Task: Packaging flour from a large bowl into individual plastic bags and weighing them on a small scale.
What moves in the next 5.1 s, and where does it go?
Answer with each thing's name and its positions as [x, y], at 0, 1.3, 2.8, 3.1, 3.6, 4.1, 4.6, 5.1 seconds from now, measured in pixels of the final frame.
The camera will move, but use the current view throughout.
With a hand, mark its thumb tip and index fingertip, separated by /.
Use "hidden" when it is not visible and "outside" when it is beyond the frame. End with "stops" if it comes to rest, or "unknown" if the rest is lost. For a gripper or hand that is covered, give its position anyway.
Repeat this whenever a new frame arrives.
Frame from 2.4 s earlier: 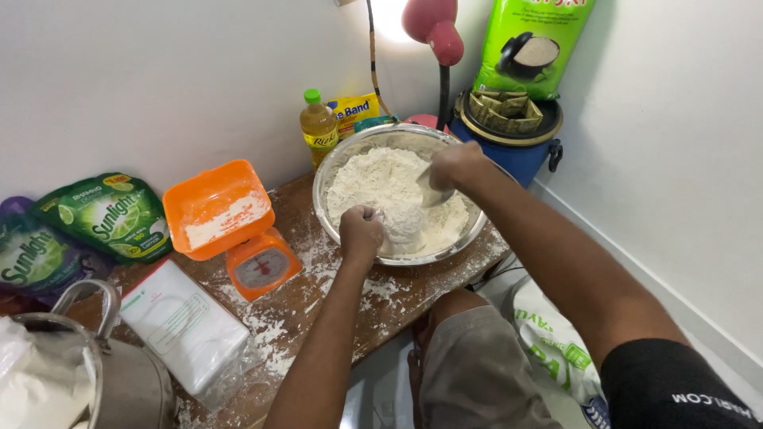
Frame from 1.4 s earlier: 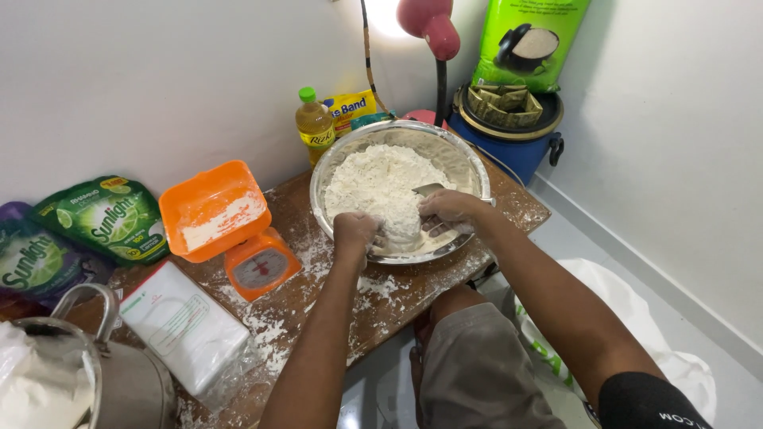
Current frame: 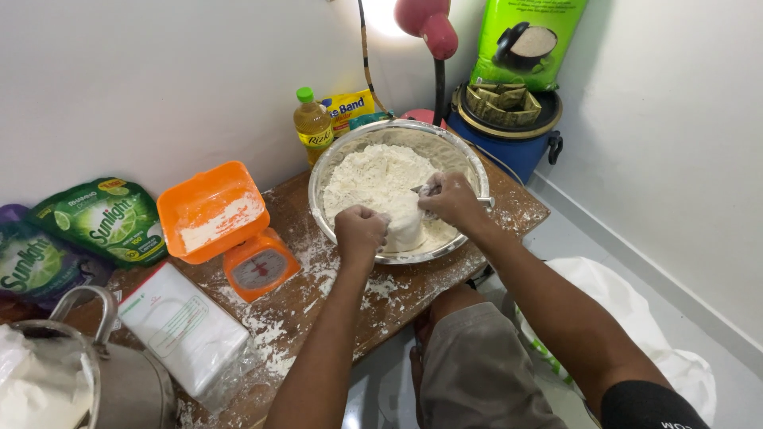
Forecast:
clear plastic bag of flour: [402, 222] [398, 227] [296, 160] [198, 175] [195, 203] [202, 217] stops
left hand: [381, 221]/[381, 222] [373, 221]/[373, 217] [244, 146]/[266, 158] [138, 165]/[147, 169] [149, 202]/[149, 208] [163, 223]/[162, 225] [156, 230]/[171, 227] [150, 237]/[144, 241]
right hand: [415, 204]/[424, 198] [409, 212]/[411, 206] [310, 122]/[327, 130] [201, 130]/[216, 130] [194, 163]/[206, 156] [207, 185]/[213, 184] [202, 190]/[213, 186] [196, 186]/[214, 187]

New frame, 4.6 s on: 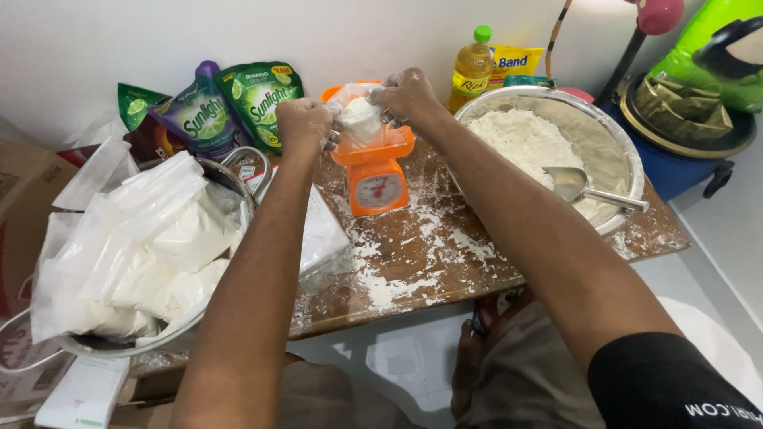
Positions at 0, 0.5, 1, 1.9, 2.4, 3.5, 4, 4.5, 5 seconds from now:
left hand: [326, 118]/[339, 120] [317, 123]/[317, 124] [323, 118]/[323, 125] [325, 111]/[332, 113] [327, 115]/[332, 119] [326, 104]/[342, 110] [324, 108]/[338, 110] [328, 112]/[339, 111] [330, 109]/[337, 105]
right hand: [369, 96]/[377, 96] [368, 90]/[380, 97] [370, 91]/[379, 99] [367, 82]/[384, 94] [378, 89]/[388, 95] [379, 87]/[392, 96] stops

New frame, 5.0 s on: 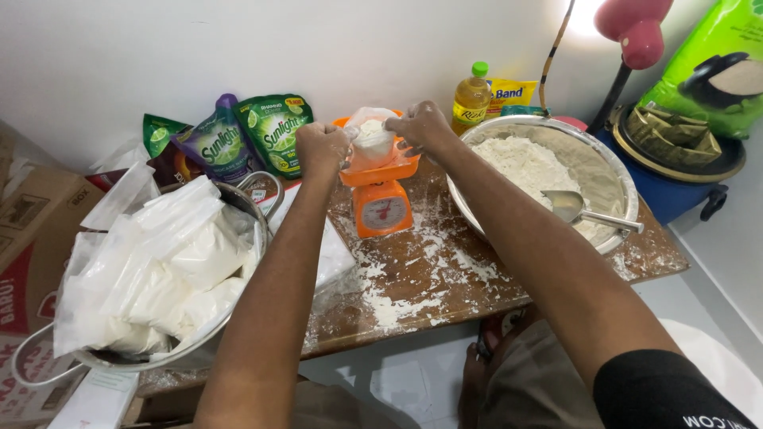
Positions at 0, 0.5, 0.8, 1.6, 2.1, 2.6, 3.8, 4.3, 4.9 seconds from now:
clear plastic bag of flour: [372, 137] [374, 139] [373, 139] [373, 123] [403, 222] [404, 270] [402, 270] [402, 272] [403, 266]
left hand: [339, 138]/[345, 134] [330, 134]/[337, 136] [334, 138]/[342, 138] [341, 110]/[344, 106] [375, 205]/[376, 208] [388, 266]/[387, 263] [379, 265]/[376, 267] [388, 268]/[378, 256] [387, 260]/[379, 251]
right hand: [381, 121]/[398, 128] [382, 115]/[402, 123] [381, 117]/[400, 124] [391, 90]/[399, 99] [422, 191]/[430, 199] [417, 262]/[428, 265] [410, 260]/[416, 261] [415, 266]/[425, 251] [412, 262]/[424, 238]

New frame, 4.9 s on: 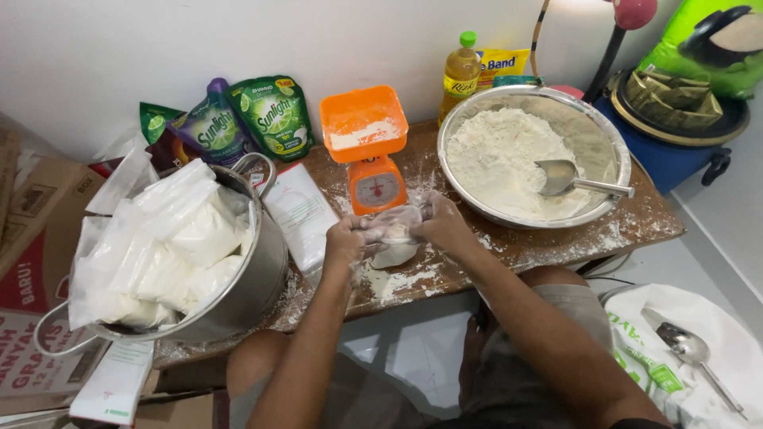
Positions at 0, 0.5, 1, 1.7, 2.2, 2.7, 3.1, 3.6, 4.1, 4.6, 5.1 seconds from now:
left hand: [377, 233]/[371, 225] [380, 214]/[373, 208] [378, 225]/[370, 207] [385, 253]/[364, 193] [386, 220]/[390, 226] [394, 233]/[386, 233] [381, 222]/[378, 218] [368, 228]/[369, 222] [376, 230]/[368, 217] [376, 230]/[373, 222] [370, 227]/[371, 214]
right hand: [401, 234]/[414, 211] [412, 212]/[421, 204] [427, 208]/[426, 204] [422, 198]/[428, 212] [406, 257]/[397, 229] [400, 213]/[403, 235] [407, 222]/[408, 230] [418, 220]/[414, 217] [403, 226]/[408, 219] [398, 213]/[397, 213] [414, 211]/[404, 210]

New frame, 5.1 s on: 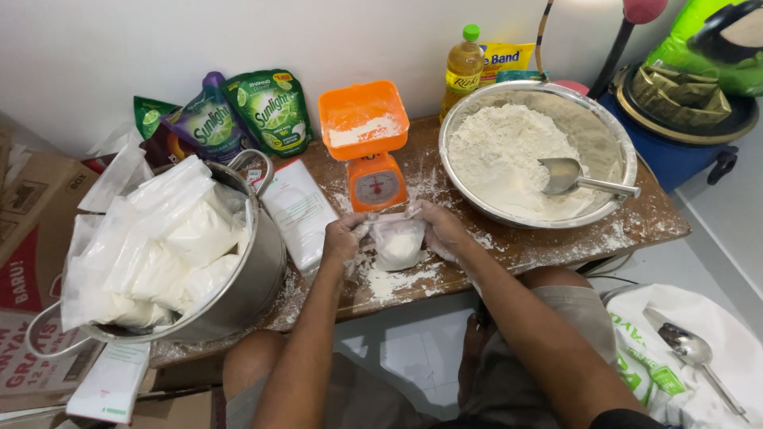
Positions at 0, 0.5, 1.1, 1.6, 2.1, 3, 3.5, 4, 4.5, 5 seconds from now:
left hand: [371, 226]/[372, 213] [380, 224]/[368, 206] [375, 231]/[376, 220] [381, 229]/[381, 219] [371, 232]/[377, 223] [371, 208]/[368, 204] [389, 213]/[375, 216] [395, 214]/[382, 216] [376, 214]/[377, 206] [380, 220]/[369, 217]
right hand: [416, 209]/[406, 209] [401, 223]/[406, 214] [417, 218]/[411, 212] [411, 224]/[412, 217] [416, 214]/[414, 210] [398, 206]/[400, 202] [397, 205]/[399, 201] [397, 208]/[401, 202] [403, 210]/[402, 205] [409, 209]/[405, 206]

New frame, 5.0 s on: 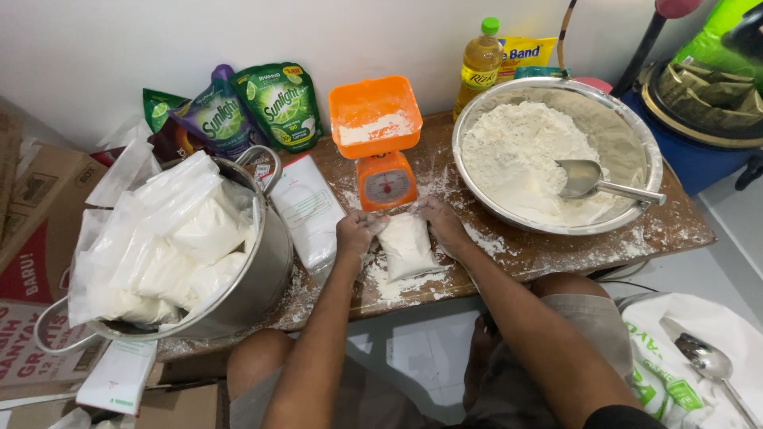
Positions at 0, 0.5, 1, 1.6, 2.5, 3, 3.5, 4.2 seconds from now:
clear plastic bag of flour: [407, 245] [408, 248] [399, 220] [188, 238] [141, 295] [133, 290] [144, 293] [138, 295]
left hand: [387, 221]/[376, 218] [392, 222]/[389, 219] [378, 194]/[379, 190] [117, 217]/[118, 220] [94, 305]/[97, 309] [91, 311]/[90, 315] [104, 311]/[91, 311] [341, 256]/[330, 256]
right hand: [417, 212]/[413, 207] [415, 210]/[415, 209] [413, 174]/[417, 180] [151, 169]/[161, 167] [137, 275]/[143, 255] [167, 315]/[171, 300] [173, 289]/[179, 280] [403, 242]/[403, 229]

